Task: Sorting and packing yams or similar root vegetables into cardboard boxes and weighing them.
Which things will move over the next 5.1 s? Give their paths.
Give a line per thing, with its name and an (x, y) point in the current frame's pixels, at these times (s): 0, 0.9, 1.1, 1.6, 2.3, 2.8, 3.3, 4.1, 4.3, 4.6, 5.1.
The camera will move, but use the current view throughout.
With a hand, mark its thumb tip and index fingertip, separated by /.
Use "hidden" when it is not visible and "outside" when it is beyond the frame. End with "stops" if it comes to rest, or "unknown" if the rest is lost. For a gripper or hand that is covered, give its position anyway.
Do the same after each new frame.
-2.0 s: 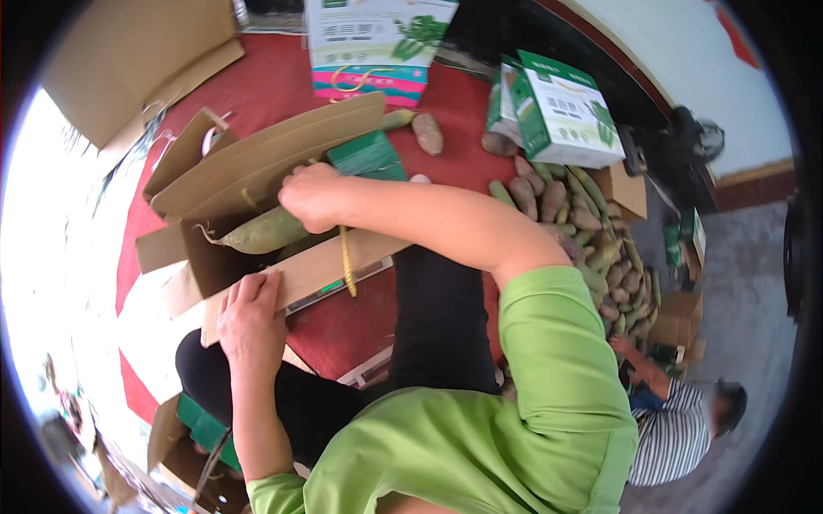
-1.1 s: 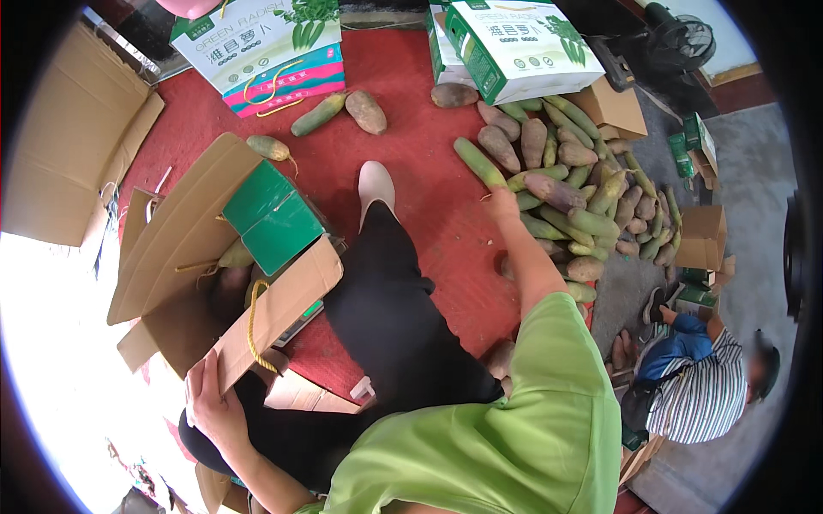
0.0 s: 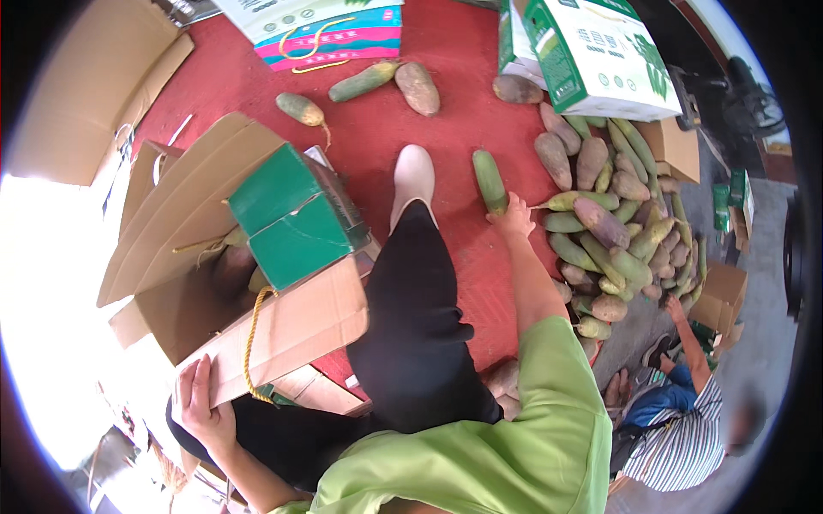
green cardboard gift box with yellow handles: (238, 263) (237, 272) (237, 275) (223, 274) (243, 241) (243, 241) (243, 241) (242, 266) (243, 265) (235, 265) (235, 267)
long green radish: (489, 181) (425, 98) (152, 275) (195, 323) hidden hidden hidden (223, 296) stops
plump green radish: hidden hidden hidden hidden (600, 382) (600, 382) (598, 343) (604, 313) (600, 318) (565, 302) (560, 222)
left hand: (213, 385)/(203, 359) (230, 388)/(221, 371) (230, 389)/(223, 372) (228, 383)/(219, 370) outside/(256, 513) outside unknown
right hand: (490, 219)/(513, 192) (498, 175)/(511, 100) (307, 258)/(229, 171) (228, 294)/(223, 279) (488, 241)/(491, 226) (516, 315)/(517, 311) (562, 322)/(574, 324) (616, 313)/(612, 312) (626, 316)/(619, 314) (634, 285)/(627, 277) (728, 196)/(701, 181)

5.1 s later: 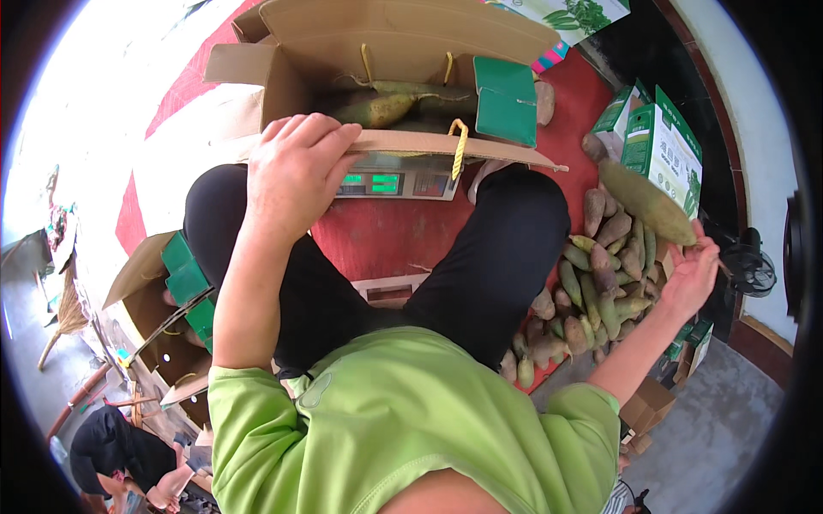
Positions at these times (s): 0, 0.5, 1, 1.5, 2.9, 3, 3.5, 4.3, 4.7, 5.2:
green cardboard gift box with yellow handles: (392, 103) (395, 98) (398, 98) (407, 102) (401, 90) (401, 90) (392, 87) (404, 90) (355, 71) (175, 140)
plump green radish: (647, 202) (452, 36) (371, 80) stops
left hand: (353, 156)/(353, 130) (359, 160)/(357, 143) (359, 156)/(359, 136) (370, 146)/(366, 124) (328, 132)/(326, 103) (327, 132)/(325, 104) (335, 131)/(337, 104) (351, 129)/(355, 130) (237, 122)/(234, 119) (111, 228)/(111, 230)
right hand: (713, 248)/(701, 237) (578, 22)/(543, 19) (590, 120)/(583, 110) (525, 269)/(523, 267) (567, 184)/(567, 175) (572, 175)/(571, 166) (443, 116)/(435, 67) (531, 34)/(534, 29) outside (167, 55)/(167, 46)

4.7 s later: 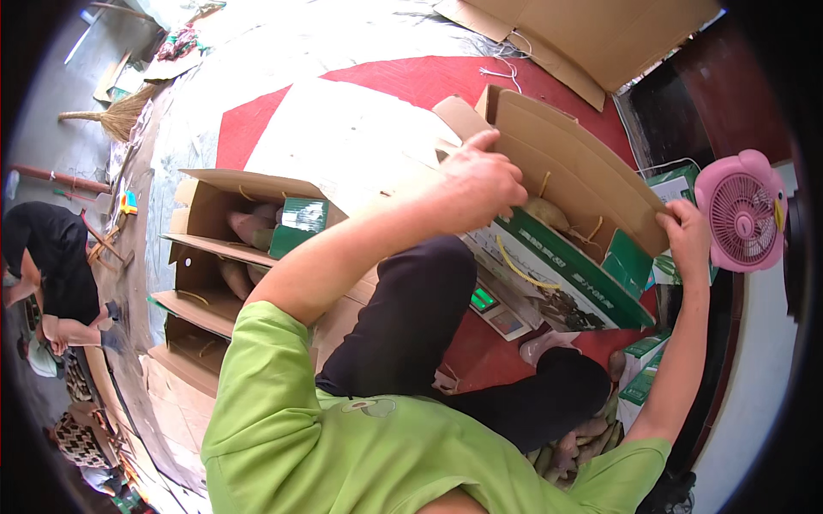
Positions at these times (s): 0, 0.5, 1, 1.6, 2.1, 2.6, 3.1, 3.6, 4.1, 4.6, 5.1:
green cardboard gift box with yellow handles: (553, 225) (389, 126) (302, 164) (308, 142) stops
green cardboard gift box with yellow handles: (647, 375) (647, 375) (647, 375) (647, 375) (647, 375) (701, 411) (694, 400) (698, 380) (689, 394) (694, 412) (660, 341)
left hand: (502, 210)/(502, 206) (298, 138)/(295, 139) (207, 173)/(206, 173) (447, 205)/(456, 199) (545, 339)/(556, 335) (536, 320)/(544, 316) (529, 316)/(535, 310) (527, 313)/(529, 308) (522, 313)/(525, 308) (526, 317)/(533, 310) (554, 301)/(598, 273)
right hand: (665, 217)/(669, 212) (483, 84)/(484, 74) (336, 120)/(344, 115) (623, 294)/(624, 290) (614, 380)/(622, 380) (613, 412)/(622, 417) (614, 380)/(626, 385) (633, 361)/(644, 375) (618, 384)/(619, 391) (661, 436)/(655, 438) (686, 410)/(678, 417)

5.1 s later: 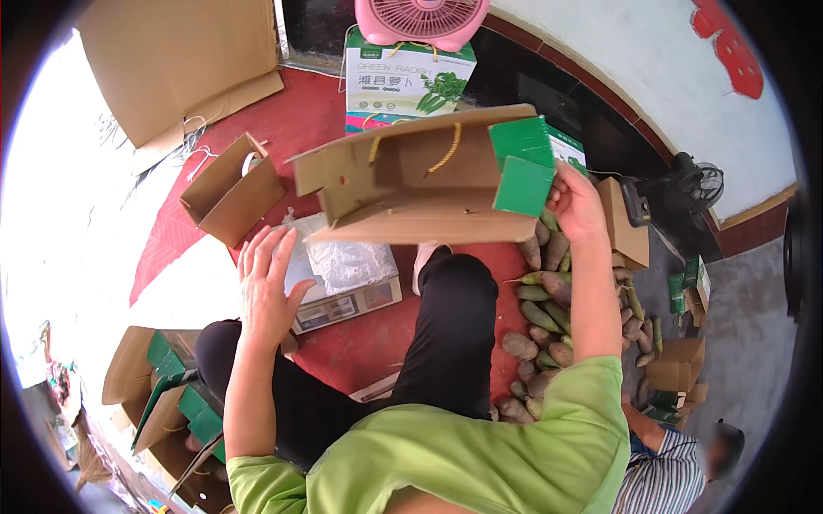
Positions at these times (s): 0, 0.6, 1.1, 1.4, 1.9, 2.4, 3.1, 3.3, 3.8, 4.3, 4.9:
green cardboard gift box with yellow handles: (424, 177) (301, 231) (312, 241) (311, 238) (319, 231) (323, 225) (345, 232) (346, 237) (338, 236) (333, 227) (333, 223)
stubby purplish-brown root vegetable: hidden hidden hidden hidden hidden hidden hidden (493, 408) (493, 408) (476, 421) (463, 400)
left hand: (308, 282)/(294, 233) (278, 299)/(283, 288) (294, 297)/(298, 294) (291, 298)/(296, 294) (293, 290)/(298, 279) (293, 277)/(285, 262) (253, 281)/(232, 251) (263, 276)/(253, 243) (255, 269)/(252, 256) stops
right hand: (560, 161)/(563, 174) (423, 191)/(415, 199) (377, 230)/(378, 202) (408, 214)/(398, 192) (433, 185)/(422, 155) (417, 187)/(414, 159) (414, 201)/(413, 171) (430, 210)/(428, 182) (511, 371)/(511, 362) (467, 434)/(468, 436) (456, 408)/(475, 406)

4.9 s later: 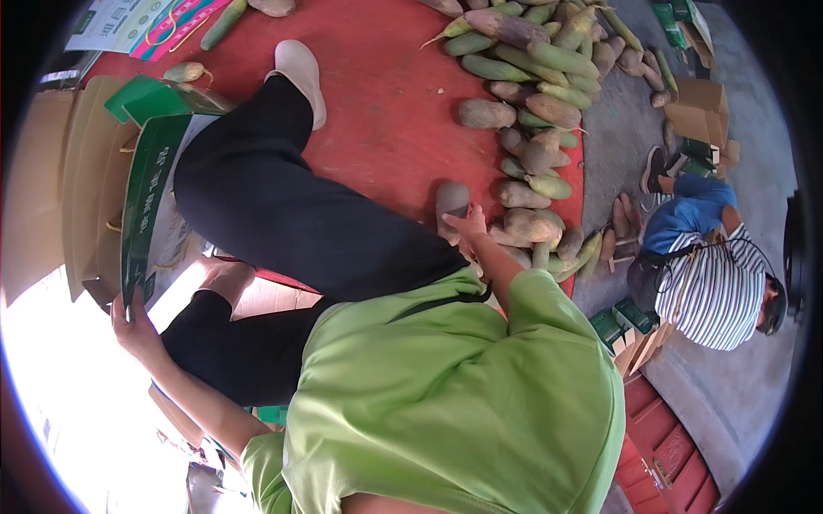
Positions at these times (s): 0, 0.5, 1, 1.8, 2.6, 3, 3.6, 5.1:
green cardboard gift box with yellow handles: (135, 193) (140, 204) (127, 215) (118, 238) (136, 210) (146, 196) (141, 196) (119, 232)
stubby purplish-brown root vegetable: (451, 208) (438, 196) (289, 57) (149, 260) hidden hidden hidden hidden
thick brown root vegetable: (540, 152) (540, 152) (540, 152) (540, 152) (540, 152) (539, 152) (537, 152) (113, 226)
left hand: (132, 291)/(129, 287) (144, 299)/(139, 291) (145, 295)/(144, 288) (158, 299)/(158, 297) (141, 298)/(136, 292) (139, 292)/(134, 287) (134, 298)/(130, 295) (152, 311)/(148, 297)
right hand: (451, 217)/(474, 203) (431, 218)/(455, 197) (375, 75)/(380, 9) (184, 234)/(164, 219) (131, 89)/(127, 67) (520, 141)/(523, 130) (537, 153)/(557, 155) (150, 194)/(121, 181)

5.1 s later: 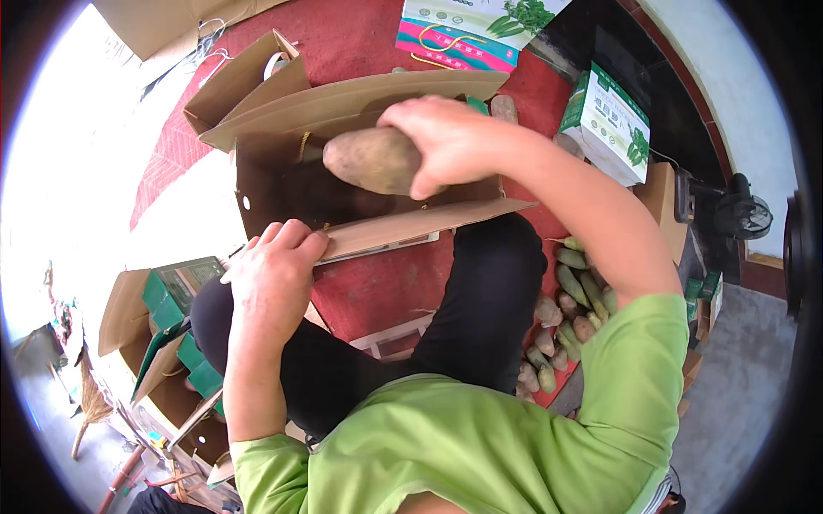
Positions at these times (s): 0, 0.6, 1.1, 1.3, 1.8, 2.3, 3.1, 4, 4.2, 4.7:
green cardboard gift box with yellow handles: (366, 167) (360, 164) (393, 158) (378, 151) (361, 149) (367, 145) (384, 168) (361, 175) (352, 177) (339, 181)
thick brown root vegetable: (375, 159) hidden hidden hidden hidden hidden (432, 183) hidden hidden hidden
short pale green radish: (550, 376) (550, 376) (550, 376) (550, 376) (550, 376) (551, 381) (545, 362) (384, 161) (384, 168) (389, 203)
left hand: (308, 258)/(320, 243) (310, 260)/(317, 244) (307, 234)/(305, 214) (280, 226)/(280, 205) (259, 202)/(252, 180) (271, 210)/(266, 190) (322, 250)/(307, 229) (314, 280)/(319, 250) (312, 288)/(318, 253) (318, 289)/(325, 254)
right hand: (426, 187)/(392, 132) (399, 196)/(390, 170) (585, 227)/(583, 199) (569, 297)/(570, 287) (522, 373)/(523, 366) (535, 377)/(538, 369) (560, 362)/(570, 348) (406, 163)/(390, 131) (405, 166)/(386, 144) (354, 207)/(358, 181)

